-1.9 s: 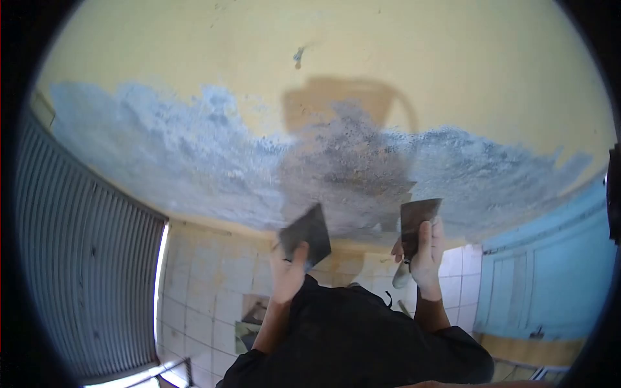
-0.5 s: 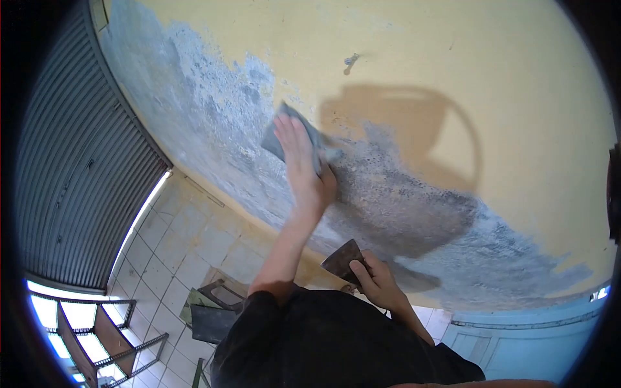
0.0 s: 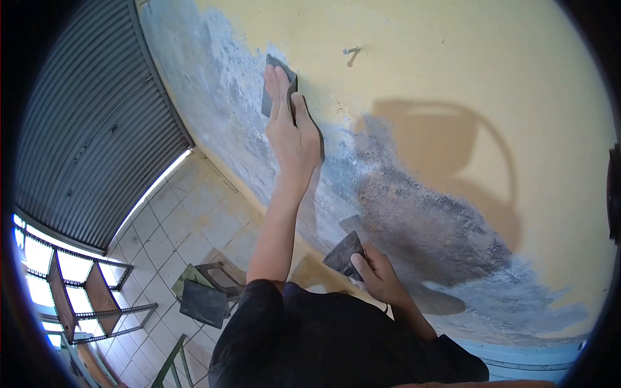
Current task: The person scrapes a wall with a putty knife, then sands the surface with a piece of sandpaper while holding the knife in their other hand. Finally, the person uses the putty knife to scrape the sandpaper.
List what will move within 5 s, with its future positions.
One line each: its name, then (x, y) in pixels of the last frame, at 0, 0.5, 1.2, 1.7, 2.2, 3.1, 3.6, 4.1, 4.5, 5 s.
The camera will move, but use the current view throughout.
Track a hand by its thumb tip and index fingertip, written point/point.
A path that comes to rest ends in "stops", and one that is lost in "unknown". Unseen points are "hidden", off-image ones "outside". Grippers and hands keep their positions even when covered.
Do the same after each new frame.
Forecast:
dark gray sandpaper sheet: (279, 89) (288, 113) (287, 93) (297, 126) (314, 151) (297, 116) (279, 83) (290, 112) (291, 110) (311, 139)
metal putty knife: (349, 261) (342, 256) (362, 243) (351, 257) (345, 248) (351, 244) stops
left hand: (297, 99)/(280, 69) (312, 128)/(291, 99) (309, 110)/(293, 77) (315, 136)/(297, 108) (324, 149)/(312, 122) (311, 130)/(297, 98) (301, 102)/(285, 69) (310, 127)/(295, 95) (310, 127)/(296, 96) (325, 152)/(309, 123)
right hand: (353, 258)/(348, 257) (344, 253)/(342, 258) (365, 235)/(362, 238) (353, 252)/(344, 252) (347, 240)/(341, 239) (352, 236)/(342, 232) (350, 236)/(341, 235) (351, 230)/(346, 230) (352, 230)/(347, 232) (354, 233)/(351, 238)

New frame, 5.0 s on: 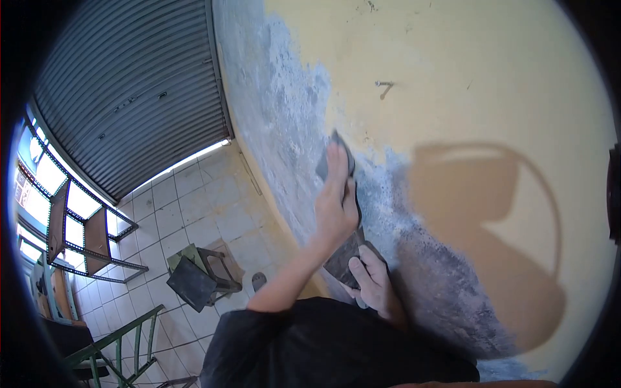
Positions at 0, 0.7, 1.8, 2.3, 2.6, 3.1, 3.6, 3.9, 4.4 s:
dark gray sandpaper sheet: (336, 161) (317, 100) (333, 156) (321, 105) (336, 159) (323, 106) (318, 100) (324, 129) (315, 94)
left hand: (346, 177)/(338, 145) (327, 116)/(320, 89) (341, 172)/(333, 140) (332, 132)/(326, 99) (342, 176)/(338, 145) (337, 134)/(329, 99) (335, 127)/(325, 93) (334, 146)/(323, 115) (328, 123)/(320, 90)

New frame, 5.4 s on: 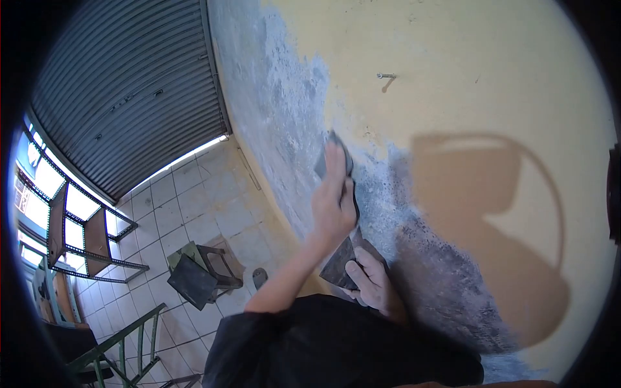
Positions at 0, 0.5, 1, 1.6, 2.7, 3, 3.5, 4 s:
dark gray sandpaper sheet: (334, 161) (333, 163) (316, 115) (321, 142) (329, 154) (320, 108) (342, 156) (343, 154)
left hand: (341, 171)/(336, 139) (341, 179)/(335, 148) (326, 134)/(317, 103) (334, 156)/(325, 125) (341, 167)/(333, 135) (337, 126)/(329, 88) (356, 176)/(346, 134) (355, 169)/(346, 134)
right hand: (349, 261)/(343, 267) (349, 260)/(342, 264) (350, 262)/(344, 260) (353, 259)/(344, 260) (351, 260)/(342, 252) (350, 260)/(344, 258) stops

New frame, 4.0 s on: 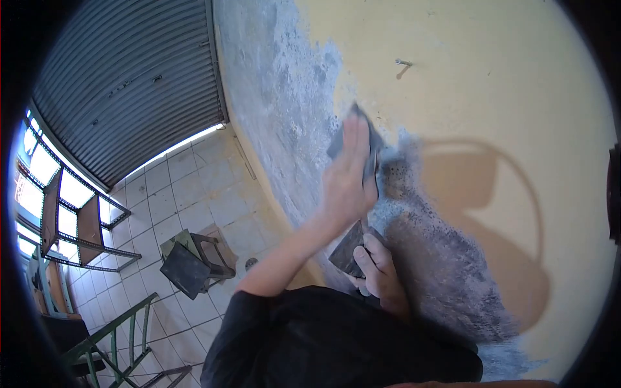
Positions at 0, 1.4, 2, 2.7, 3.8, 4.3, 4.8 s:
dark gray sandpaper sheet: (354, 140) (335, 95) (354, 154) (343, 106) (342, 113) (325, 79) (331, 95)
metal putty knife: (351, 256) (352, 256) (351, 261) (344, 269) stops
left hand: (365, 155)/(358, 120) (346, 114)/(341, 76) (366, 158)/(360, 120) (359, 132)/(356, 88) (353, 126)/(346, 89) (337, 100)/(330, 73) (343, 112)/(335, 78)
right hand: (354, 247)/(347, 245) (355, 248)/(347, 247) (352, 250)/(348, 254) (348, 262)/(343, 264) stops

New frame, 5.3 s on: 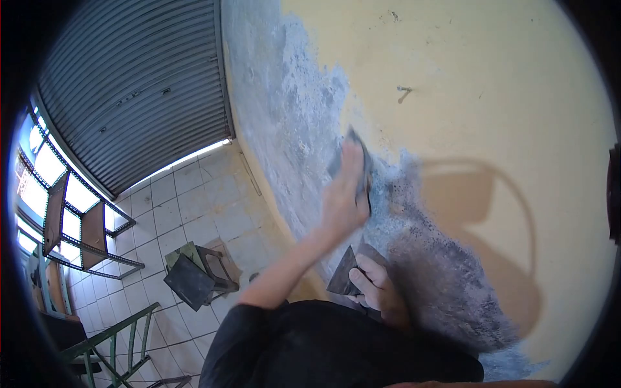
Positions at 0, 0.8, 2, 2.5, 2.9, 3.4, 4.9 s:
dark gray sandpaper sheet: (349, 161) (344, 115) (343, 108) (345, 100) (344, 99) (342, 103) (356, 172)
left hand: (361, 177)/(353, 145) (357, 137)/(351, 102) (353, 133)/(347, 100) (357, 129)/(349, 97) (351, 122)/(346, 92) (347, 124)/(342, 95) (365, 188)/(364, 152)
right hand: (349, 271)/(345, 271) (353, 264)/(347, 258) (351, 269)/(345, 269) (352, 269)/(349, 273) (353, 270)/(348, 273) (351, 272)/(349, 277) (347, 268)/(344, 271)

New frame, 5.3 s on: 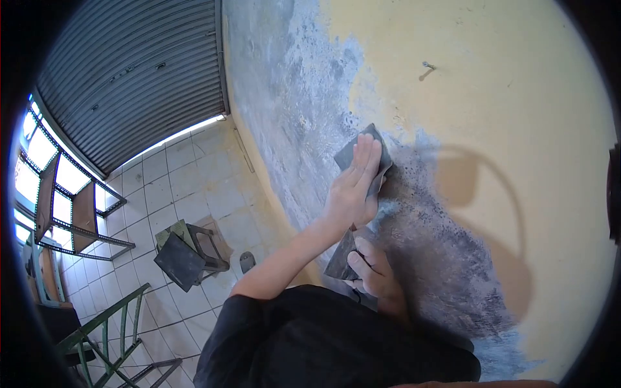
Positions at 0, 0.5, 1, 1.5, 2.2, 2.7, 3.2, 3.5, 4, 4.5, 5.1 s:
dark gray sandpaper sheet: (363, 159) (360, 135) (349, 83) (341, 88) (340, 96) (329, 61) (249, 113) (252, 156) (259, 206) (276, 168) (286, 140)
metal putty knife: (344, 263) (346, 259) (346, 262) (344, 264) (337, 257) (319, 244) (300, 220) (290, 215) (307, 204) (299, 153) (308, 143)
left hand: (373, 165)/(375, 133) (368, 151)/(372, 114) (354, 105)/(354, 73) (351, 107)/(346, 76) (353, 105)/(347, 72) (344, 73)/(331, 52) (222, 87)/(254, 88) (236, 129)/(260, 135) (260, 185)/(263, 183) (294, 141)/(303, 151) (323, 123)/(306, 131)
right hand: (347, 254)/(343, 257) (348, 254)/(344, 257) (349, 255)/(348, 261) (348, 257)/(348, 262) (342, 250)/(334, 255) (323, 235)/(314, 242) (310, 207)/(299, 208) (295, 204)/(293, 204) (304, 201)/(309, 193) (305, 146)/(300, 151) (275, 161)/(299, 164)

